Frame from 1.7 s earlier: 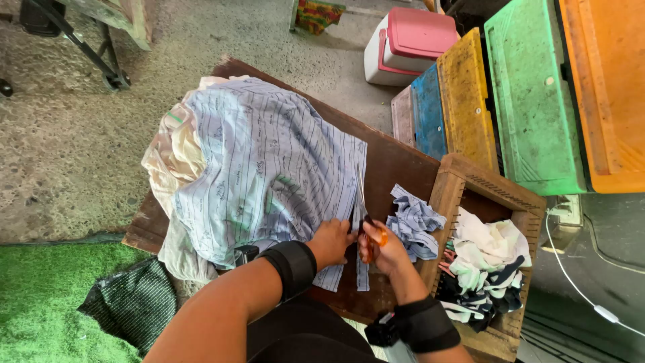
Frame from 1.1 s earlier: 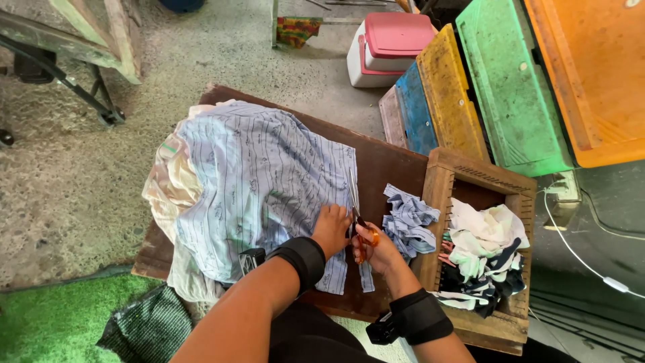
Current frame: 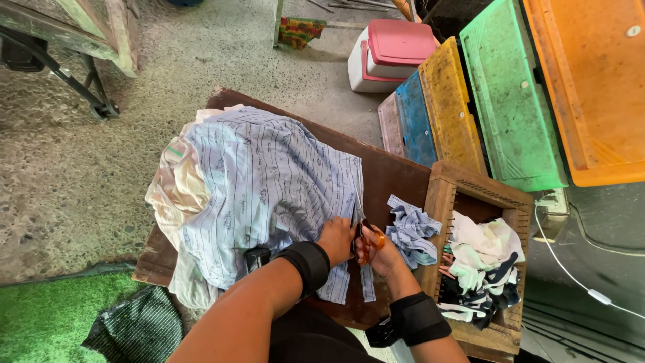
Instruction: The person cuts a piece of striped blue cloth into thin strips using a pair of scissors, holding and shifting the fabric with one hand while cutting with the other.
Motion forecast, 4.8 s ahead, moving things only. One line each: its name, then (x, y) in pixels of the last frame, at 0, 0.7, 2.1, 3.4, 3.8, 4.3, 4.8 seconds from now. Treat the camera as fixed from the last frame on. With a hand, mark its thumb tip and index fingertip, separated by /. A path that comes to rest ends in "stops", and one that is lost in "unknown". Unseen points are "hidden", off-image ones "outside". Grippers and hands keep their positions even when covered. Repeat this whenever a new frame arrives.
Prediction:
orange-handled scissors: (362, 222) (362, 220) (361, 226) (365, 255) (364, 277) stops
large striped blue cloth: (270, 195) (268, 197) (266, 200) (268, 197) (256, 185) (273, 191) (268, 196)
left hand: (351, 256)/(353, 224) (350, 260)/(355, 222) (343, 251)/(354, 228) (350, 218)/(349, 214) (348, 154)/(344, 151) (363, 165)/(364, 161) (346, 168)/(349, 165)
right hand: (365, 227)/(359, 232) (364, 223)/(363, 229) (362, 234)/(359, 235) (360, 258)/(362, 254) (355, 281)/(362, 273) (347, 277)/(356, 268) (350, 278)/(358, 270)

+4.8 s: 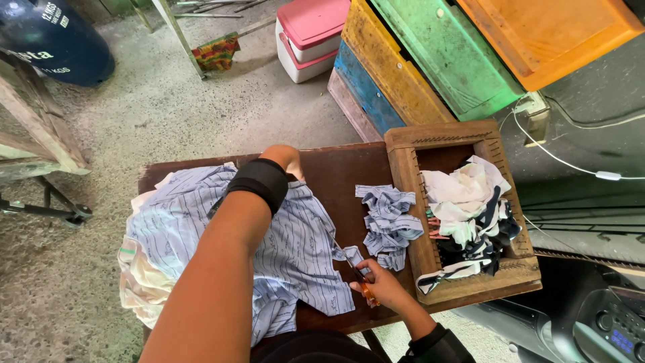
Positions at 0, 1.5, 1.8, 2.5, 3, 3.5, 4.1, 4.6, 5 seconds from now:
orange-handled scissors: (360, 276) (353, 259) (349, 256) (341, 241) (338, 236) (337, 232) (339, 235) stops
left hand: (302, 177)/(305, 171) (329, 266)/(329, 241) (333, 271)/(334, 242) (337, 269)/(337, 250) (336, 272)/(337, 256) (338, 271)/(340, 259) (341, 278)/(344, 266) (345, 283)/(343, 262) (341, 263)/(333, 239)
right hand: (350, 284)/(356, 269) (354, 268)/(357, 265) (349, 265)/(352, 261) (338, 246)/(341, 250) (336, 239)/(340, 246) (336, 237)/(341, 243) (338, 241)/(342, 244) (343, 246)/(349, 252) (340, 245)/(343, 247)

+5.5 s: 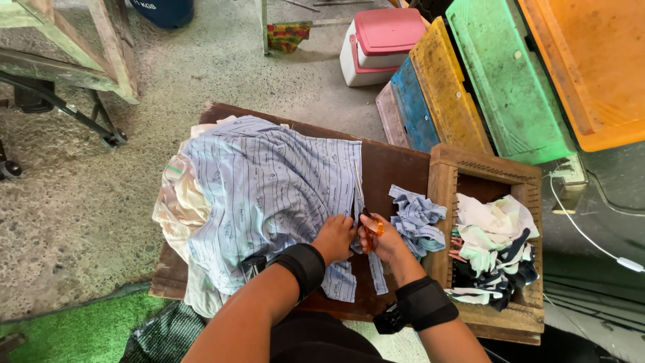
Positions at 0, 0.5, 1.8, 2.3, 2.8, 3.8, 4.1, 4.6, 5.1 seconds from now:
orange-handled scissors: (365, 211) (363, 211) (364, 209) (365, 205) (362, 203) (361, 195) (360, 192) (359, 189) (359, 184)
left hand: (351, 255)/(352, 233) (350, 259)/(349, 239) (346, 264)/(354, 246) (343, 269)/(356, 245) (342, 273)/(356, 249) (341, 273)/(362, 244) stops
right hand: (362, 215)/(365, 223) (361, 214)/(363, 225) (362, 214)/(363, 221) (363, 209)/(364, 219) (362, 208)/(362, 216) (363, 197)/(362, 210) (363, 194)/(367, 210) (361, 190)/(358, 203) (360, 186)/(359, 199)

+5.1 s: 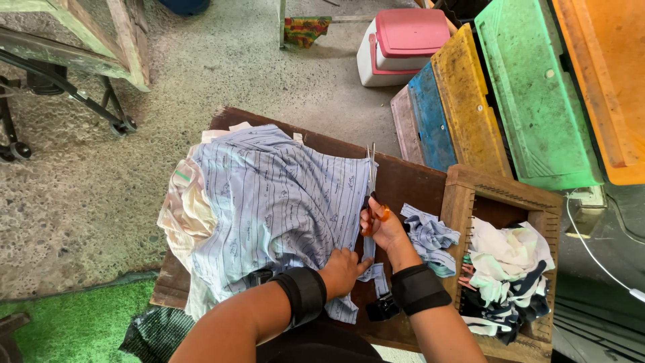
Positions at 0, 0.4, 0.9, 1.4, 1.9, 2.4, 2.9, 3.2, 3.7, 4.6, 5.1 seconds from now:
orange-handled scissors: (372, 196) (371, 193) (417, 223) (442, 294) (411, 329) (372, 325) (375, 319) (378, 316) (372, 304) (376, 306) (377, 299)
large striped blue cloth: (279, 208) (272, 209) (274, 211) (274, 211) (274, 211) (272, 205) (272, 199) (269, 195) (271, 206) (260, 203) (270, 210)
narrow striped blue cloth strip: (370, 253) (370, 253) (396, 267) (444, 340) (530, 330) hidden hidden hidden hidden hidden hidden
left hand: (348, 284)/(371, 257) (348, 287)/(373, 261) (366, 277)/(367, 269) (376, 274)/(383, 275) (393, 247)/(404, 238) (324, 258)/(345, 237) (342, 233)/(356, 178) (339, 221)/(348, 172) (329, 266)/(346, 230) (355, 232)/(357, 230) (362, 234)/(363, 236)
right hand: (372, 197)/(370, 211) (367, 197)/(368, 203) (414, 233)/(411, 236) (435, 307)/(432, 300) (402, 340)/(408, 325) (366, 341)/(373, 327) (369, 337)/(375, 324) (371, 330)/(376, 317) (365, 319)/(372, 307) (370, 321)/(377, 310) (370, 314)/(376, 302)

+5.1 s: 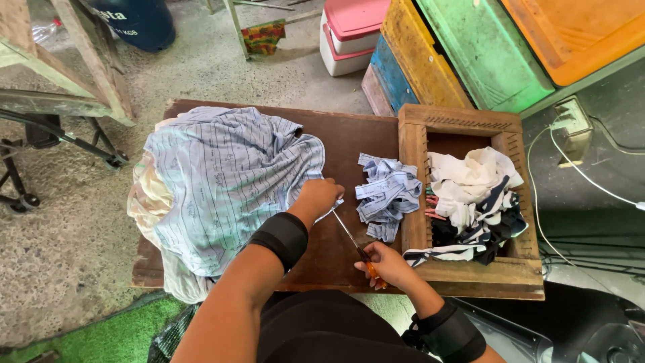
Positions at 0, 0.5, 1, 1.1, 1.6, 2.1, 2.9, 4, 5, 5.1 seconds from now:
left hand: (334, 195)/(337, 198) (325, 208)/(338, 202) (330, 219)/(342, 209) (331, 220)/(342, 209) (331, 220)/(342, 209) (332, 220)/(343, 208) (331, 221)/(343, 207) (333, 222)/(343, 206) (329, 223)/(334, 203) (331, 235)/(336, 214)
right hand: (355, 265)/(363, 255) (365, 265)/(368, 255) (361, 264)/(364, 254) (362, 264)/(364, 254) (361, 263)/(363, 253) (361, 262)/(364, 253) (363, 262)/(365, 254) (355, 256)/(359, 249) (359, 250)/(362, 248) (360, 249)/(363, 248)

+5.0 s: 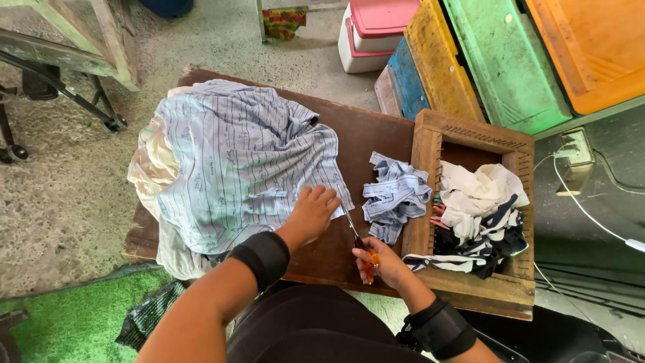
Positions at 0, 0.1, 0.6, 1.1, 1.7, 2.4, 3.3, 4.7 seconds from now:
orange-handled scissors: (359, 241) (359, 240) (377, 257) (373, 247) (367, 236) (363, 236) (362, 236) (358, 228)
left hand: (329, 218)/(338, 200) (329, 230)/(338, 211) (332, 243)/(344, 214) (340, 244)/(340, 212) (341, 244)/(344, 212) (339, 245)/(343, 216) (340, 247)/(342, 220) (337, 252)/(348, 222)
right hand: (355, 250)/(357, 249) (356, 249)/(358, 248) (374, 269)/(375, 263) (373, 258)/(374, 257) (372, 244)/(375, 250) (363, 247)/(363, 248) (359, 246)/(361, 243) (354, 237)/(357, 237)

